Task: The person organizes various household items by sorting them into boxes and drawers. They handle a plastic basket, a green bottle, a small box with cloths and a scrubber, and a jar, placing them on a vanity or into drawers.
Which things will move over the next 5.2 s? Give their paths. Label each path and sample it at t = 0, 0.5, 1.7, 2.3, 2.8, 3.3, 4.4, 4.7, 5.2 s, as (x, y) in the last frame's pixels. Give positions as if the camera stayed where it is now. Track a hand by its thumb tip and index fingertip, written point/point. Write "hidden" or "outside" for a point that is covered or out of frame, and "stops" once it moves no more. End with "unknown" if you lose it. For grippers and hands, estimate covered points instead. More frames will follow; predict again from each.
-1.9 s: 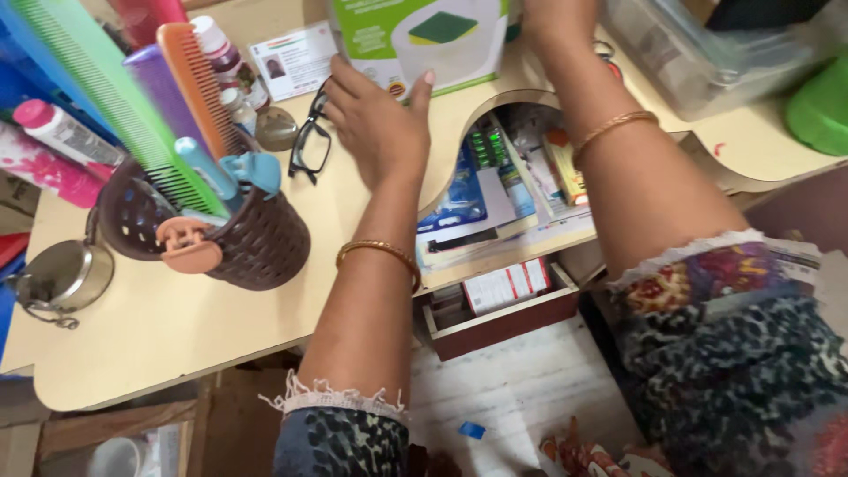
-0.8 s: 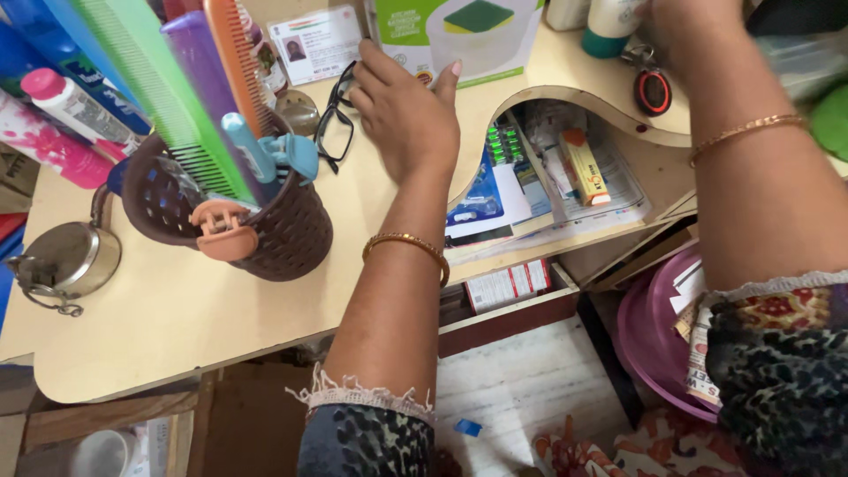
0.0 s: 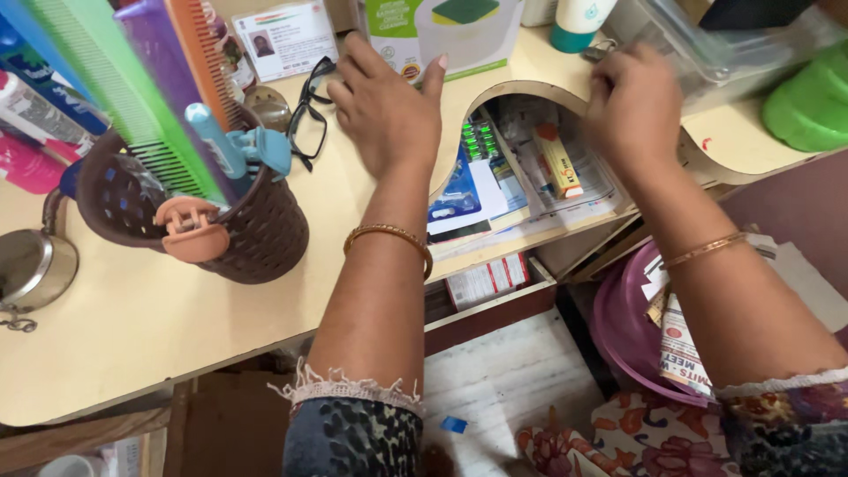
keys with red and black fob: (600, 53) (613, 76) (634, 104) stops
white tube with teal cap: (580, 20) (580, 20) (539, 15) (538, 16) (544, 15) (540, 19) (535, 37) stops
left hand: (443, 65)/(353, 39) (443, 67)/(350, 41) (440, 70)/(350, 42) (440, 69)/(347, 41) (438, 69)/(343, 39) (437, 70)/(342, 42) (438, 99)/(338, 58) (445, 169)/(392, 135) outside
right hand: (603, 80)/(599, 79) (617, 111)/(612, 106) (543, 25)/outside (531, 29)/outside (524, 35)/(571, 11) (523, 35)/outside (495, 325)/(498, 296) (534, 452)/(524, 399) outside

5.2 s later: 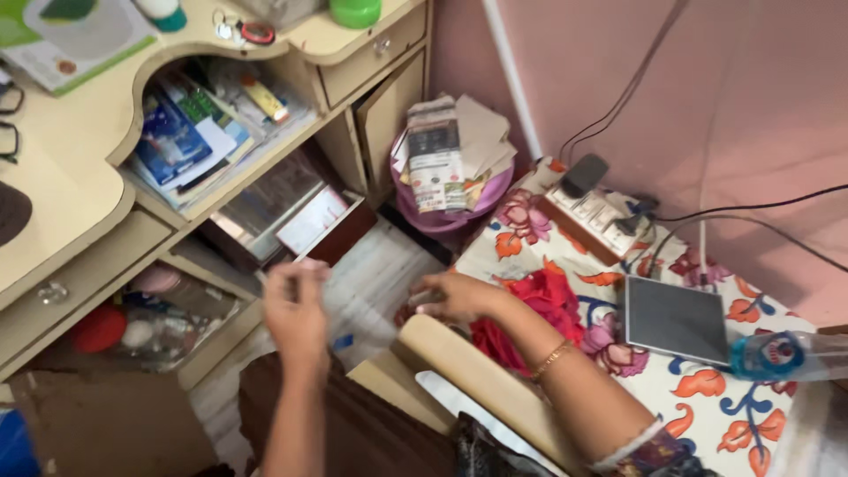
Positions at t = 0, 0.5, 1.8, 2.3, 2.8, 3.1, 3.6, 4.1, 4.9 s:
plastic jar with pink lid: (172, 288) (172, 288) (172, 288) (169, 309) (179, 316) (177, 331) (182, 370) (197, 365) (176, 416)
red cloth: (537, 315) (537, 315) (537, 315) (537, 315) (537, 315) (537, 315) (537, 315) (498, 274) (191, 353)
left hand: (312, 262)/(310, 263) (381, 293)/(369, 286) (177, 353)/(175, 353) (181, 346)/(179, 362) (193, 374)/(194, 385) (222, 371)/(184, 388) (247, 357)/(166, 357) (254, 358)/(179, 361) (250, 377)/(205, 360)
right hand: (425, 312)/(424, 294) (529, 280)/(533, 264) (205, 363)/(216, 349) (198, 320)/(189, 278) (206, 314)/(179, 282) (207, 339)/(190, 300) (293, 278)/(289, 256) (517, 262)/(518, 245) (195, 341)/(209, 332)

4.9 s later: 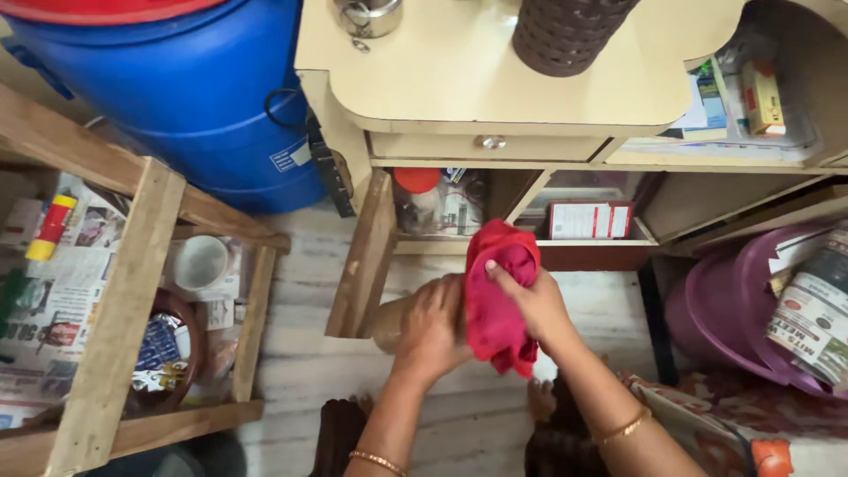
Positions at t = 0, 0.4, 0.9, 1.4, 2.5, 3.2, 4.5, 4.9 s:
plastic jar with pink lid: (417, 318) (406, 318) (407, 299) (454, 296) (423, 299) (426, 312) (437, 307) (420, 306)
red cloth: (501, 294) (473, 292) (463, 302) (524, 279) (470, 307) (482, 309) (502, 299) (492, 320)
left hand: (474, 332)/(453, 276) (472, 323)/(449, 271) (451, 307)/(434, 262) (469, 322)/(419, 258) (463, 324)/(424, 256) (466, 338)/(436, 268) (449, 300)/(407, 252) (398, 274)/(407, 250)
right hand: (486, 267)/(489, 262) (473, 279)/(484, 259) (466, 304)/(473, 276) (533, 253)/(539, 265) (472, 287)/(469, 277) (485, 285)/(472, 282) (528, 259)/(537, 252) (511, 300)/(519, 277)

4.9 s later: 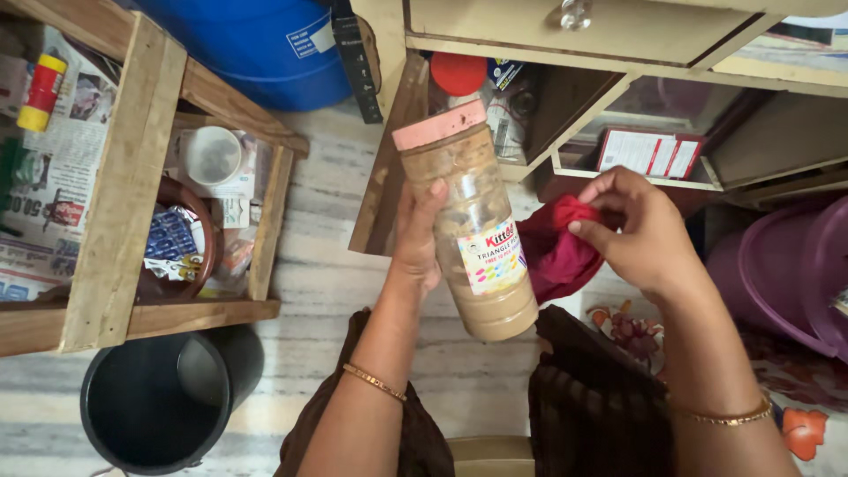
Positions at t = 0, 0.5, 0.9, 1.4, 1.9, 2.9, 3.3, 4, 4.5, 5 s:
plastic jar with pink lid: (468, 225) (465, 215) (462, 218) (468, 215) (457, 247) (451, 253) (451, 249) (463, 238) (454, 241) (462, 266)
red cloth: (559, 248) (594, 221) (600, 206) (592, 185) (516, 233) (545, 293) (541, 293) (521, 290) (517, 234) (529, 260)
left hand: (442, 185)/(453, 158) (462, 191)/(430, 152) (468, 189)/(429, 158) (510, 213)/(439, 166) (515, 275)/(493, 189) (494, 279)/(503, 207) (493, 269)/(513, 210) (487, 257)/(477, 196) (486, 262)/(481, 190) (512, 305)/(523, 225)
right hand: (572, 228)/(587, 201) (687, 152)/(697, 164) (716, 147)/(698, 150) (656, 182)/(709, 146) (508, 228)/(507, 189) (526, 232)/(527, 214) (535, 197)/(528, 198) (545, 204)/(539, 202) (492, 244)/(509, 184) (512, 307)/(511, 228)

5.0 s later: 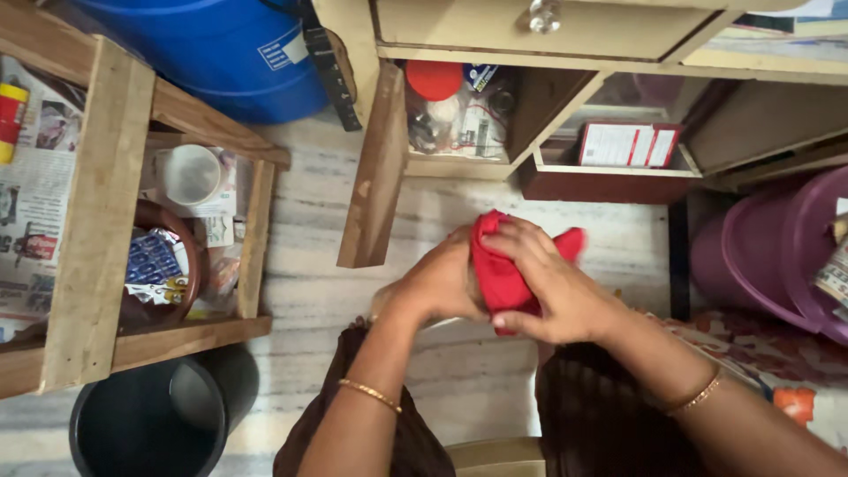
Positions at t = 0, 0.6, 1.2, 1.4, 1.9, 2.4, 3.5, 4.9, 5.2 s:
plastic jar with pink lid: (444, 278) (442, 286) (426, 278) (436, 265) (437, 260) (419, 242) (425, 253) (485, 222) (477, 223)
red cloth: (507, 272) (528, 311) (508, 303) (489, 272) (499, 272) (472, 256) (475, 245) (554, 269) (527, 254)
left hand: (495, 316)/(502, 235) (493, 294)/(495, 235) (473, 278)/(483, 223) (463, 303)/(460, 216) (476, 298)/(467, 213) (462, 263)/(457, 194) (474, 252)/(454, 203) (521, 244)/(465, 182) (513, 245)/(455, 182)
right hand: (493, 319)/(489, 241) (507, 240)/(516, 228) (496, 226)/(496, 223) (479, 283)/(481, 230) (482, 280)/(486, 222) (470, 240)/(483, 196) (464, 232)/(461, 198) (565, 244)/(556, 214) (529, 250)/(521, 211)

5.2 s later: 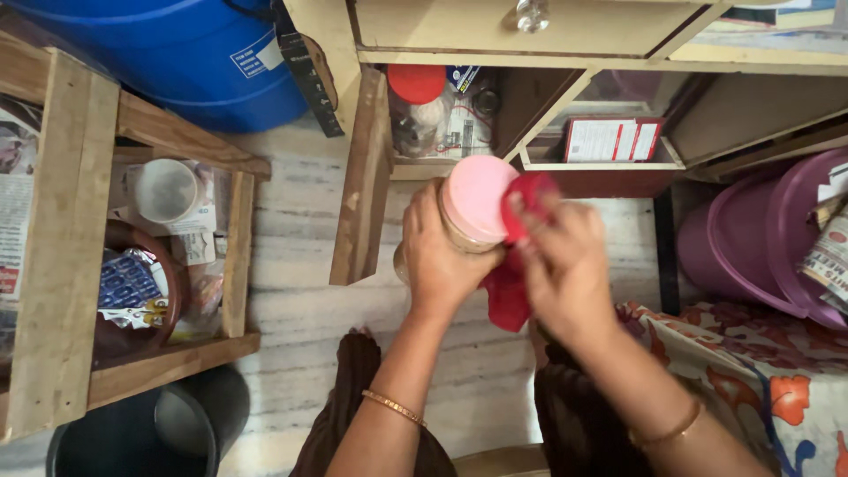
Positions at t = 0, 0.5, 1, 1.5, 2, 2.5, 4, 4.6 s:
plastic jar with pink lid: (466, 219) (473, 219) (441, 258) (452, 198) (460, 247) (492, 205) (496, 228) (497, 212)
red cloth: (519, 249) (534, 259) (531, 271) (507, 216) (533, 314) (495, 287) (677, 193) (623, 203)
left hand: (505, 239)/(442, 176) (502, 242)/(446, 182) (478, 261)/(486, 207) (480, 223)/(414, 166) (432, 211)/(407, 154) (521, 230)/(471, 175) (509, 255)/(480, 217) (445, 130)/(373, 100)
right hand: (522, 245)/(512, 204) (526, 227)/(515, 190) (508, 200)/(505, 195) (542, 179)/(529, 151) (481, 221)/(456, 232) (567, 204)/(544, 176) (794, 201)/(800, 167) (723, 188)/(720, 164)

